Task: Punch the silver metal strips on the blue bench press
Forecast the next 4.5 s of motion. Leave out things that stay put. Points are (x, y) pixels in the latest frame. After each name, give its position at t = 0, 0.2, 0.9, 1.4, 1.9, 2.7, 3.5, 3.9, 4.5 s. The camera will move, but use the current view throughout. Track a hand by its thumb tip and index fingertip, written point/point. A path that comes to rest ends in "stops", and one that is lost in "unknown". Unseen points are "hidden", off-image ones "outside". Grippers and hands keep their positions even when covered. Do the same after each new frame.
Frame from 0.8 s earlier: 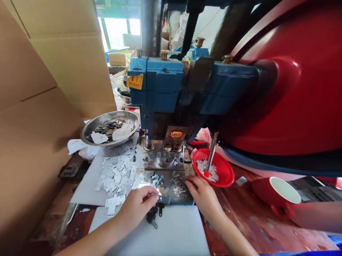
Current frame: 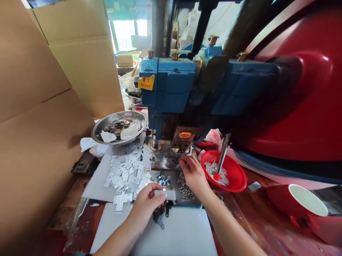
flat silver strip with holes: (166, 195) (159, 192) (169, 185) (168, 183) (173, 157) stops
left hand: (166, 194)/(163, 190) (159, 189)/(158, 186) (161, 175)/(167, 177) (160, 176)/(163, 174) (168, 158)/(169, 156) (160, 158)/(162, 152) (157, 210)/(165, 205) (155, 210)/(164, 205) (146, 187)/(151, 185)
right hand: (181, 160)/(178, 162) (175, 152)/(174, 154) (177, 180)/(170, 177) (177, 179)/(172, 178) (178, 157)/(177, 157) (183, 161)/(181, 161) (175, 164)/(173, 156) (173, 163)/(173, 155) (180, 204)/(174, 199)

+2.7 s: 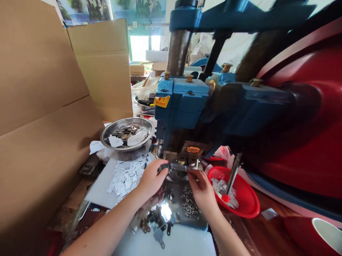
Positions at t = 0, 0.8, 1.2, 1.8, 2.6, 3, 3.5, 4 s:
small dark metal tab: hidden hidden hidden hidden hidden (184, 248) (168, 199) (167, 169)
left hand: (164, 170)/(167, 163) (158, 227)/(167, 223) (156, 226)/(166, 222) (149, 198)/(154, 197) (156, 201)/(161, 202) (176, 246)/(182, 247) (163, 202)/(168, 199) (163, 170)/(165, 168)
right hand: (188, 176)/(186, 175) (180, 177)/(178, 168) (178, 177)/(178, 168) (182, 224)/(177, 216) (194, 219)/(189, 213) (199, 188)/(195, 182) (195, 179)/(192, 179) (179, 173)/(177, 167)

